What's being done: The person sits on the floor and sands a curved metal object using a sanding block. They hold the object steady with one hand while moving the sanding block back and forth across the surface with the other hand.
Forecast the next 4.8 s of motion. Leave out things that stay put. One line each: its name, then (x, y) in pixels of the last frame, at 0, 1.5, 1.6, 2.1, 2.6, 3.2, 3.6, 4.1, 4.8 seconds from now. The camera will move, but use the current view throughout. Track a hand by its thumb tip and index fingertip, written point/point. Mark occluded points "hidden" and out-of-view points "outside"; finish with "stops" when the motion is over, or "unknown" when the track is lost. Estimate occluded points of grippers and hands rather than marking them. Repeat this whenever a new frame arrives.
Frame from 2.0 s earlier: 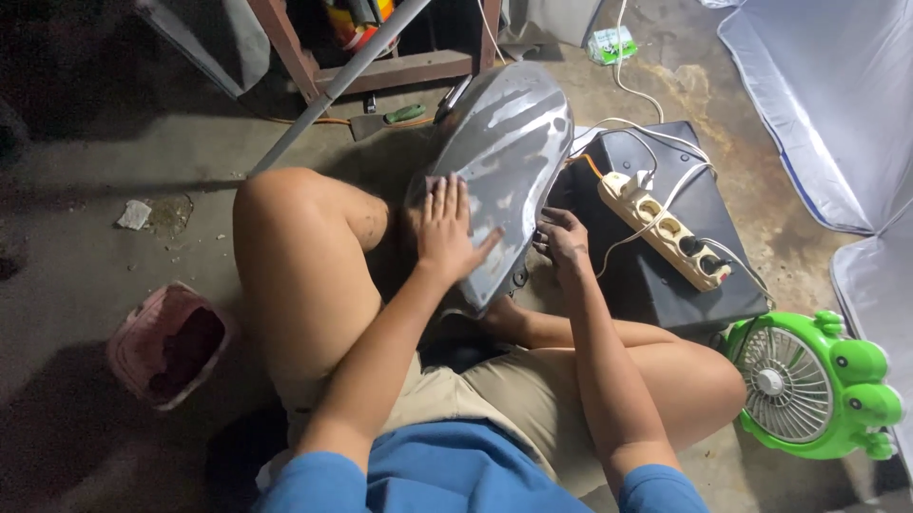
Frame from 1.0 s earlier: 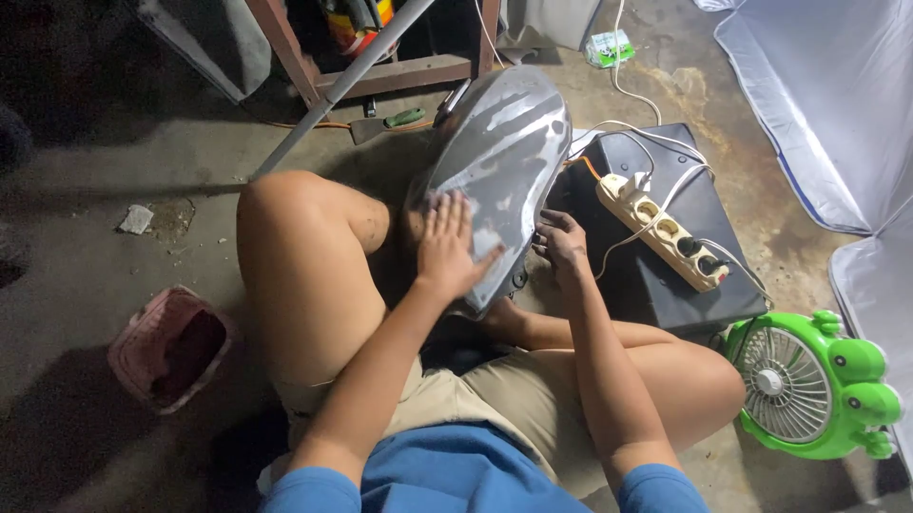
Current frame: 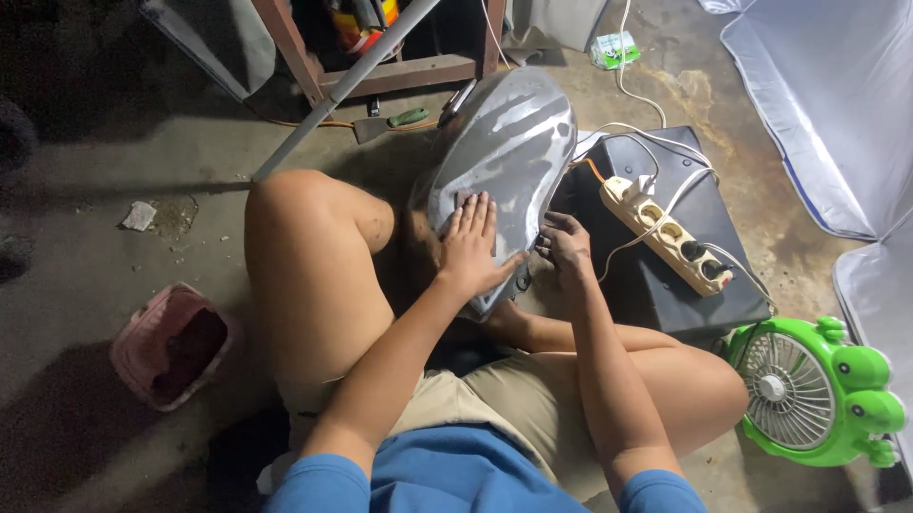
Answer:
small reddish-brown sanding pad: (471, 207) (482, 223) (465, 209) (473, 215) (485, 229) (464, 205) (465, 207) (486, 232) (455, 201)
left hand: (527, 255)/(491, 203) (539, 272)/(501, 218) (533, 256)/(491, 209) (537, 262)/(496, 214) (546, 282)/(504, 227) (531, 252)/(489, 204) (532, 256)/(489, 204) (544, 279)/(503, 223) (523, 247)/(478, 200)

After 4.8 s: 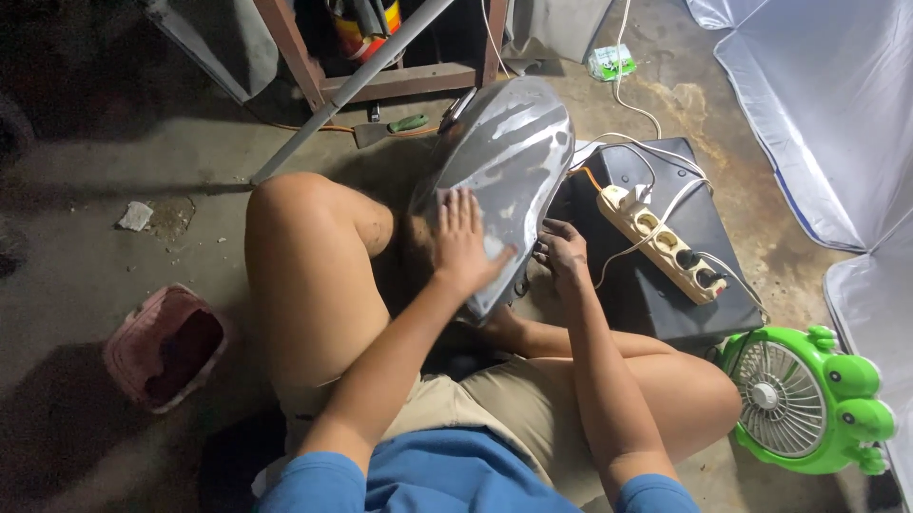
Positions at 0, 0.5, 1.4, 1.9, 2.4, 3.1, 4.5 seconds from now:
small reddish-brown sanding pad: (454, 202) (472, 223) (483, 228) (453, 192) (471, 222) (474, 208) (488, 236)
left hand: (521, 249)/(476, 202) (535, 267)/(491, 217) (538, 276)/(499, 225) (513, 240)/(475, 194) (530, 264)/(488, 217) (533, 260)/(496, 213) (540, 302)/(510, 243)

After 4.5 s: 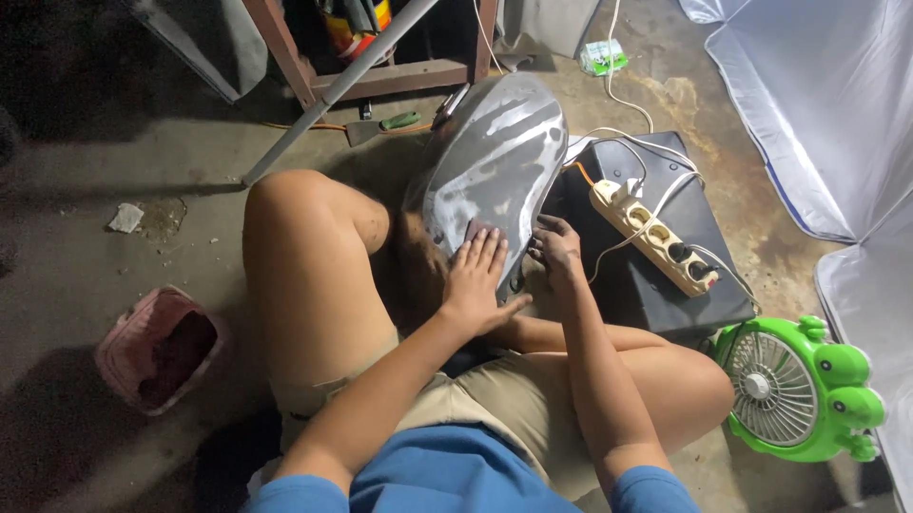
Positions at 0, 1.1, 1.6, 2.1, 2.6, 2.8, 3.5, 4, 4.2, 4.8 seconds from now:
small reddish-brown sanding pad: (481, 235) (472, 200) (462, 204) (482, 228) (485, 231) (475, 206) (471, 219) (451, 205) (481, 231) (490, 208)
left hand: (533, 300)/(503, 242) (523, 258)/(494, 209) (529, 262)/(487, 208) (540, 289)/(504, 229) (539, 297)/(506, 236) (532, 262)/(498, 209) (527, 273)/(492, 220) (519, 254)/(477, 209) (542, 296)/(503, 234) (541, 275)/(512, 218)

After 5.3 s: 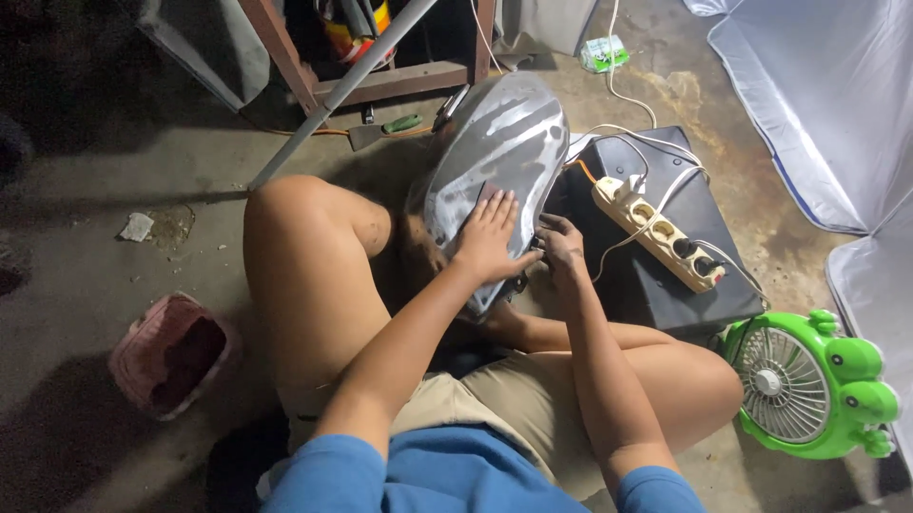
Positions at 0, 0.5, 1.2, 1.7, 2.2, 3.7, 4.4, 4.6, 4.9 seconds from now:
small reddish-brown sanding pad: (492, 198) (488, 220) (489, 221) (495, 188) (480, 223) (465, 202) (479, 230) (473, 200) (482, 230)
left hand: (543, 261)/(514, 207) (538, 287)/(511, 226) (540, 286)/(512, 227) (545, 240)/(518, 196) (536, 283)/(504, 227) (522, 261)/(489, 208) (534, 290)/(503, 234) (529, 258)/(497, 207) (535, 294)/(505, 235)

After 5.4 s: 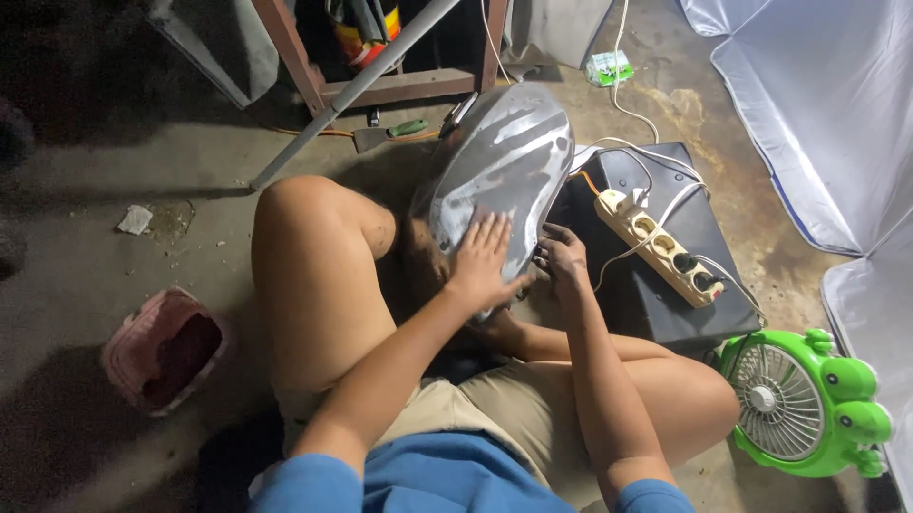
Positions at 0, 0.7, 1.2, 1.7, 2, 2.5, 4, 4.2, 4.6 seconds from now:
small reddish-brown sanding pad: (485, 221) (482, 226) (482, 222) (481, 207) (480, 223) (481, 210) (480, 221) (475, 206) (458, 205)
left hand: (535, 282)/(508, 227) (536, 285)/(506, 230) (534, 283)/(506, 227) (533, 262)/(504, 214) (532, 282)/(502, 227) (532, 266)/(503, 217) (530, 277)/(502, 222) (525, 261)/(498, 212) (513, 257)/(481, 208)

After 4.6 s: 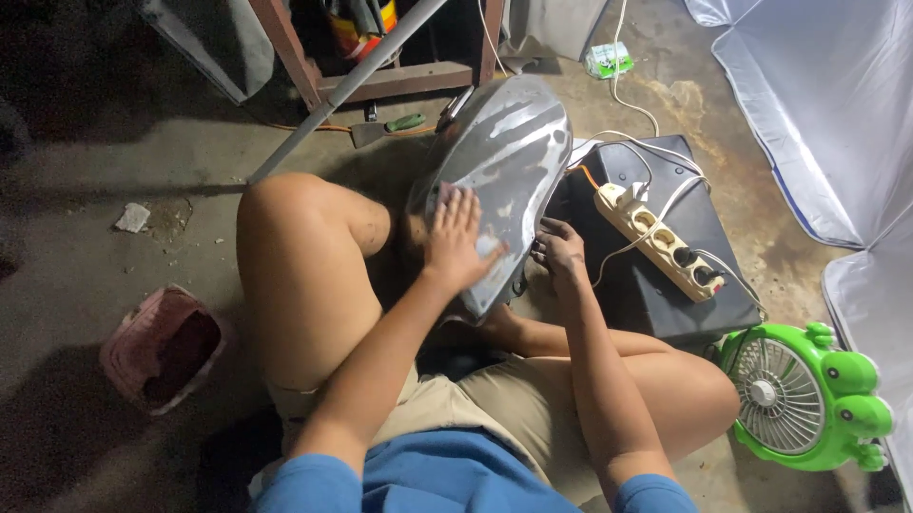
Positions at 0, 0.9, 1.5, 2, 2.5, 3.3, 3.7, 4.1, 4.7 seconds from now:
small reddish-brown sanding pad: (454, 198) (485, 185) (492, 185) (483, 200) (465, 188) (456, 201) (460, 201) (458, 203) (473, 185)
left hand: (509, 251)/(478, 201) (533, 254)/(508, 198) (535, 244)/(512, 194) (533, 260)/(506, 209) (517, 247)/(486, 195) (505, 255)/(475, 201) (510, 260)/(479, 203) (513, 264)/(481, 207) (521, 248)/(494, 191)
right hand: (540, 233)/(546, 220) (541, 233)/(547, 220) (539, 233)/(545, 221) (539, 233)/(545, 220) (540, 234)/(546, 221) (843, 348)/(908, 339) unknown

